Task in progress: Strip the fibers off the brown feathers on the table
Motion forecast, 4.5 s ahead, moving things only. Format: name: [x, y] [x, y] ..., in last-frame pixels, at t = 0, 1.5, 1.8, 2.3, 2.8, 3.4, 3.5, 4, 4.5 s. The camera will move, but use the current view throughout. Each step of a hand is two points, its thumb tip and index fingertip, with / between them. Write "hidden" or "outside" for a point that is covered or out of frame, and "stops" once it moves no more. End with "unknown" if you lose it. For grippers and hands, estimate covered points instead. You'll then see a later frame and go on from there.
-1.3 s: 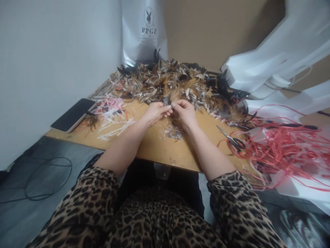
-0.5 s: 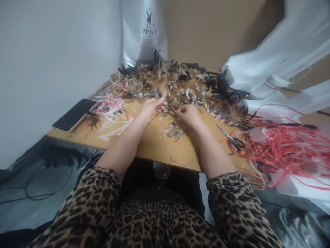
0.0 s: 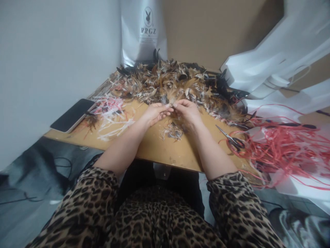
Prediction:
bunch of brown feathers: [167, 97] [156, 88] [158, 90] [159, 89] [165, 96] [165, 96] [165, 96] [159, 92] [165, 96]
brown feather: hidden [165, 111] [166, 111] [169, 110] [171, 110] [171, 110] [171, 109] [170, 100] [173, 100]
left hand: [171, 106]/[170, 108] [161, 95]/[161, 97] [163, 97]/[163, 99] [162, 98]/[163, 99] [168, 105]/[166, 107] [168, 104]/[167, 106] [167, 103]/[167, 104] [163, 100]/[165, 99] [169, 104]/[169, 105]
right hand: [173, 104]/[175, 106] [168, 114]/[165, 114] [167, 114]/[166, 115] [175, 113]/[173, 112] [177, 112]/[175, 112] [177, 114]/[175, 113] [176, 112]/[175, 112] [170, 104]/[172, 103] [174, 102]/[176, 105]

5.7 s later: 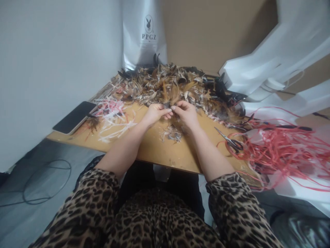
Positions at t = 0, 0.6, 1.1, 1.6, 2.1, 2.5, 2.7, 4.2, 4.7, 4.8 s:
bunch of brown feathers: [169, 98] [169, 98] [172, 99] [172, 99] [158, 91] [157, 91] [158, 91] [167, 98] stops
brown feather: hidden hidden hidden hidden [168, 112] [169, 111] [174, 105] [176, 100] [173, 102] [173, 102]
left hand: [172, 110]/[171, 113] [175, 112]/[172, 115] [171, 114]/[171, 116] [173, 114]/[172, 116] [163, 100]/[163, 104] [162, 101]/[163, 103] [162, 103]/[163, 103] [171, 109]/[172, 110] [171, 110]/[170, 113] [171, 111]/[170, 114]
right hand: [172, 107]/[176, 109] [172, 109]/[175, 109] [169, 108]/[169, 110] [169, 107]/[172, 112] [172, 112]/[173, 111] [173, 112]/[172, 112] [178, 106]/[176, 106] [175, 102]/[177, 108] [173, 106]/[176, 110] [174, 106]/[176, 110]

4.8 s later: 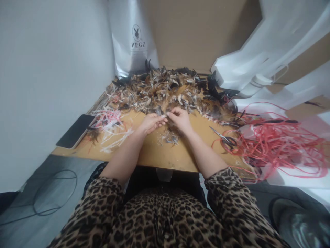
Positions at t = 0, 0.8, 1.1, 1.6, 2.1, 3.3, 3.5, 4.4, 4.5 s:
brown feather: hidden [171, 121] [172, 121] [169, 111] [167, 110] hidden hidden hidden hidden
right hand: [167, 113]/[170, 116] [174, 124]/[172, 124] [176, 124]/[174, 125] [169, 113]/[170, 113] [166, 113]/[167, 113] [164, 114]/[167, 116] [165, 114]/[169, 118] [161, 116]/[168, 120] [162, 116]/[168, 120]

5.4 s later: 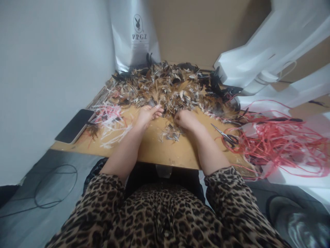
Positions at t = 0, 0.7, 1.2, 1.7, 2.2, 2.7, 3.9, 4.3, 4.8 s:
bunch of brown feathers: [155, 97] [159, 101] [157, 101] [158, 101] [160, 103] [162, 102] [160, 102] [163, 102] [164, 102]
brown feather: [174, 117] [170, 109] [166, 111] [166, 110] [168, 107] [167, 106] [168, 105] hidden hidden
left hand: [161, 106]/[161, 108] [164, 110]/[167, 110] [164, 109]/[166, 110] [165, 109]/[166, 112] [166, 110]/[167, 112] [168, 112]/[168, 115] [166, 110]/[166, 115] [169, 111]/[168, 116] [170, 113]/[168, 118]
right hand: [177, 120]/[176, 123] [171, 109]/[171, 108] [166, 114]/[167, 115] [167, 113]/[167, 115] [169, 108]/[172, 110] [167, 109]/[169, 110] [169, 106]/[171, 106] unknown

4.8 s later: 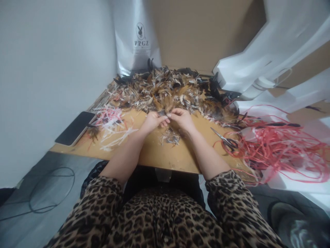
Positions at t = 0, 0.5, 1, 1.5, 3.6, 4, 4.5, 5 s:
bunch of brown feathers: [165, 106] [167, 109] [169, 107] [171, 106] hidden [146, 102] [151, 102] [147, 98]
brown feather: hidden hidden hidden hidden [125, 107] [167, 111] [169, 118] [182, 106]
thin white plastic strip: hidden hidden hidden hidden [119, 135] [145, 128] [146, 149] [146, 149]
right hand: [167, 115]/[170, 115] [165, 118]/[169, 119] [166, 116]/[170, 120] [165, 115]/[169, 119] [131, 112]/[133, 113] [167, 118]/[168, 117] [167, 124]/[169, 124] [182, 107]/[184, 109]

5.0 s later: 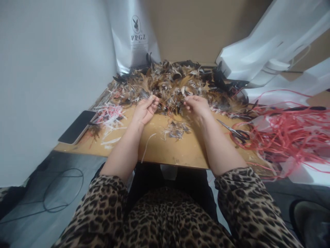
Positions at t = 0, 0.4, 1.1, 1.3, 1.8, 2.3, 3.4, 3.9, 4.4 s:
bunch of brown feathers: [145, 90] [147, 91] [148, 89] [158, 93] [162, 97] [165, 99] [176, 114] [171, 96] [169, 98]
brown feather: [184, 96] [180, 95] [176, 100] [170, 102] hidden hidden hidden hidden hidden
left hand: [153, 97]/[155, 96] [156, 98]/[157, 99] [157, 97]/[160, 98] [166, 104]/[168, 106] [168, 108]/[168, 111] [171, 112]/[168, 116] [174, 124]/[170, 128] [171, 107]/[168, 112] [166, 110]/[167, 115]
right hand: [183, 98]/[185, 100] [181, 97]/[180, 100] [178, 105]/[177, 108] [174, 108]/[172, 110] [173, 109]/[172, 111] [173, 110]/[172, 112] [169, 113]/[170, 115] [171, 108]/[172, 110] [169, 113]/[167, 117]

